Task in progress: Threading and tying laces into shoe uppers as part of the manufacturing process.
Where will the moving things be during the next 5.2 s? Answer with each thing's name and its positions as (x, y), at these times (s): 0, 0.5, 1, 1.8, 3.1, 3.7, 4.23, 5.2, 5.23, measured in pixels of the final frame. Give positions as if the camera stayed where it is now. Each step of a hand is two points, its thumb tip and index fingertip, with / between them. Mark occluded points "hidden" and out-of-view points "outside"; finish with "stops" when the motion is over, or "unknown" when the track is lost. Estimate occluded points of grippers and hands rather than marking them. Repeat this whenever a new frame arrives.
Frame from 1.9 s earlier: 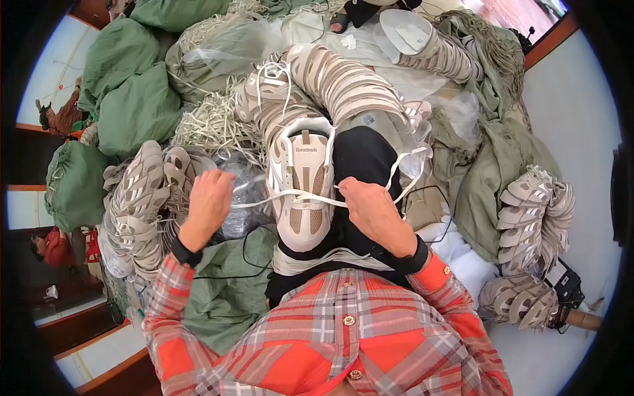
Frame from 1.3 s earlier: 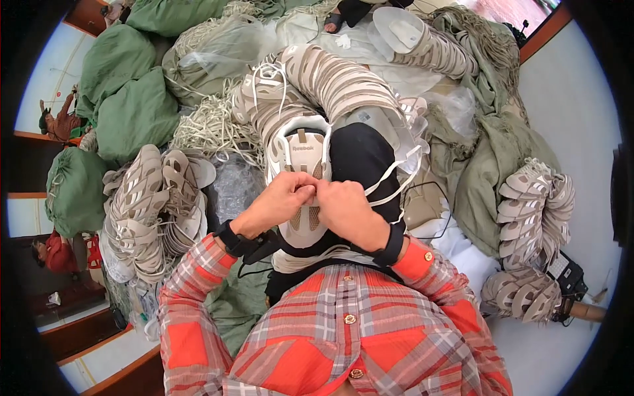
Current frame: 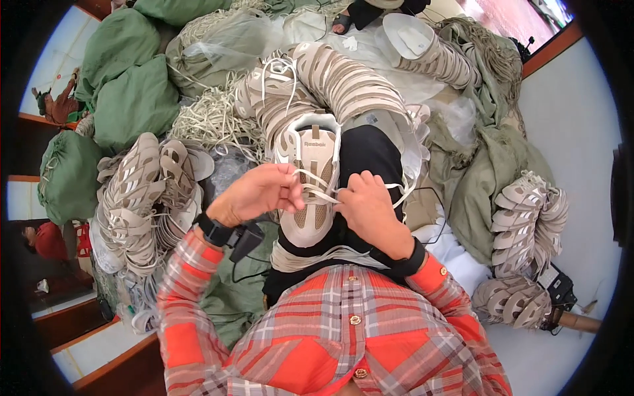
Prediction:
white flat shoelace: (319, 192) (300, 179) (212, 188) (291, 196) (299, 179) (322, 182) (314, 184) (327, 184) (326, 184)
left hand: (291, 178)/(293, 185) (77, 176)/(77, 167) unknown
right hand: (342, 206)/(347, 201) (352, 216)/(358, 209) (269, 215)/(275, 210) (308, 186)/(303, 174) (403, 153)/(407, 150) (537, 176)/(535, 168) (561, 181)/(562, 178) (340, 184)/(340, 176) (338, 183)/(338, 175)

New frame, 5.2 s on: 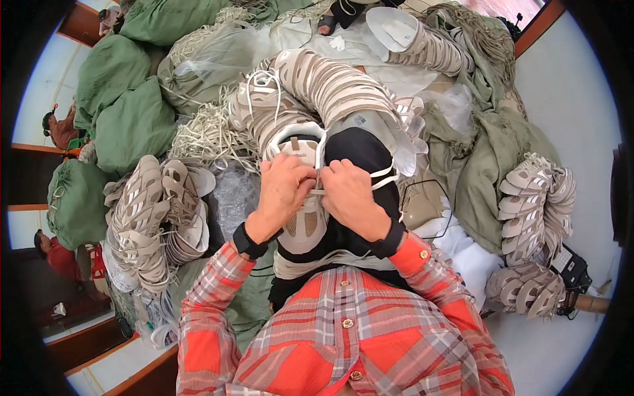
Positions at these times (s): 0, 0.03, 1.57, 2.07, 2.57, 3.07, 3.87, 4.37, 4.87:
beige and white Reebok shoe upper: (300, 188) (300, 188) (235, 228) (301, 189) (291, 193) (290, 194) (292, 189) stops
white flat shoelace: (317, 191) (316, 191) (269, 214) (329, 177) (303, 190) (302, 191) (296, 186) (309, 182) (303, 181)
right hand: (330, 190)/(329, 181) (329, 189)/(327, 181) (141, 88)/(143, 128) unknown

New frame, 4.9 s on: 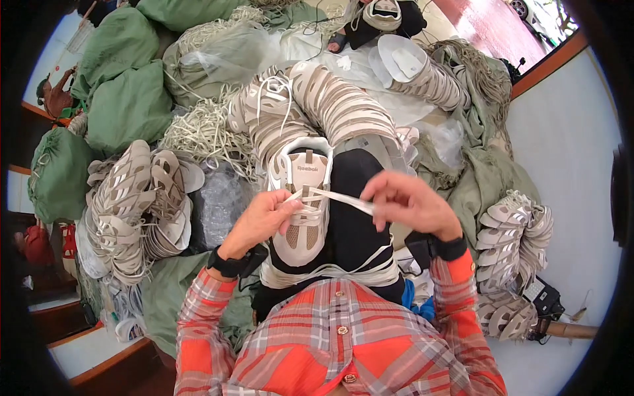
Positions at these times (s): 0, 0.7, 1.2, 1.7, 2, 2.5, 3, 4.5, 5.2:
white flat shoelace: (313, 194) (295, 193) (299, 194) (300, 192) (306, 200) (299, 201) (294, 196) (219, 272) (289, 209)
left hand: (300, 204)/(298, 217) (144, 194)/(146, 191) (298, 204)/(304, 197) (321, 219)/(322, 191) (297, 193)/(292, 177) (279, 193)/(277, 185) (272, 203)/(267, 195) (166, 175)/(167, 166) (281, 192)/(276, 191)
right hand: (376, 212)/(367, 198) (336, 167)/(335, 163) (317, 197)/(320, 190) (325, 197)/(322, 192) (324, 194)/(323, 205) (313, 191)/(322, 195) (308, 183)/(301, 180) (258, 312)/(250, 305) (296, 189)/(290, 190)

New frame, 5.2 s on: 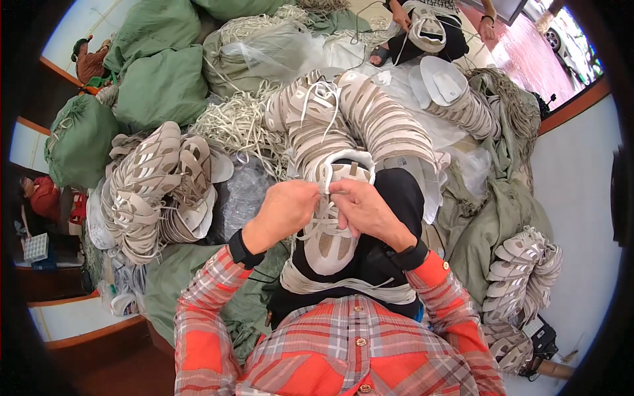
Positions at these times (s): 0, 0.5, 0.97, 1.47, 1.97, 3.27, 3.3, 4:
white flat shoelace: (325, 217) (332, 207) (338, 199) (334, 200) (345, 208) (339, 202) (339, 201) (350, 198)
left hand: (319, 199)/(314, 198) (323, 199)/(312, 208) (269, 191)/(275, 167) (319, 188)/(332, 187) (347, 190)/(351, 186) (328, 178)/(326, 183) (326, 180)/(326, 185) (179, 107)/(182, 103)
right hand: (336, 199)/(328, 198) (348, 190)/(348, 192) (465, 181)/(461, 177) (526, 225)/(526, 222) (373, 205)/(373, 197) (357, 210)/(362, 200) (357, 209)/(362, 200) (380, 234)/(385, 227)

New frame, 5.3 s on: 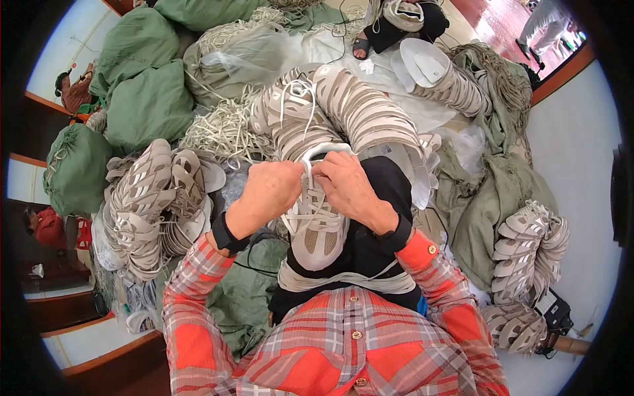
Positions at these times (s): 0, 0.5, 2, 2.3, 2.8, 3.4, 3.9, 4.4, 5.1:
white flat shoelace: (313, 198) (316, 202) (320, 189) (320, 191) (287, 216) (254, 232) (221, 284) (311, 201) (312, 192)
left hand: (298, 178)/(292, 179) (306, 177)/(298, 190) (273, 195)/(280, 183) (307, 220)/(301, 217) (240, 220)/(241, 220) (128, 296)/(129, 298) (118, 204)/(118, 200) (303, 214)/(300, 217) (304, 209)/(301, 225)
right hand: (323, 178)/(319, 175) (319, 179)/(315, 175) (406, 147)/(402, 142) (387, 171)/(384, 167) (300, 224)/(306, 230) (341, 186)/(349, 194) (283, 308)/(284, 303) (322, 230)/(322, 215) (320, 227)/(313, 214)

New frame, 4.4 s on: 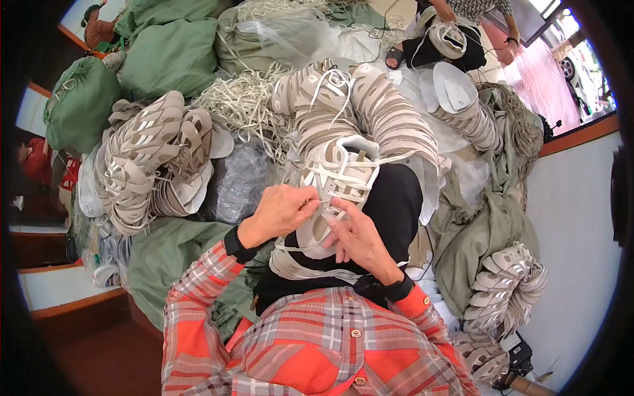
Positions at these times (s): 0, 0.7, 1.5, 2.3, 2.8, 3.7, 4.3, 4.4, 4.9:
beige and white Reebok shoe upper: (335, 195) (334, 193) (340, 199) (340, 197) (319, 198) (336, 194) stops
white flat shoelace: (327, 190) (329, 181) (338, 188) (345, 193) (318, 205) (343, 198) (347, 185) (347, 186) (348, 193)
left hand: (316, 201)/(311, 202) (318, 196)/(310, 212) (316, 209)/(312, 205) (326, 210)/(315, 219) (300, 186)/(298, 187) (328, 190)/(324, 183) (340, 202)/(344, 191) (338, 202)/(347, 192) (344, 194)/(348, 198)
right hand: (332, 221)/(333, 207) (331, 217)/(324, 203) (358, 210)/(361, 204) (439, 185)/(433, 179) (494, 159)/(499, 157) (375, 211)/(374, 208) (362, 209)/(362, 201) (363, 213)/(363, 205) (358, 215)/(362, 208)

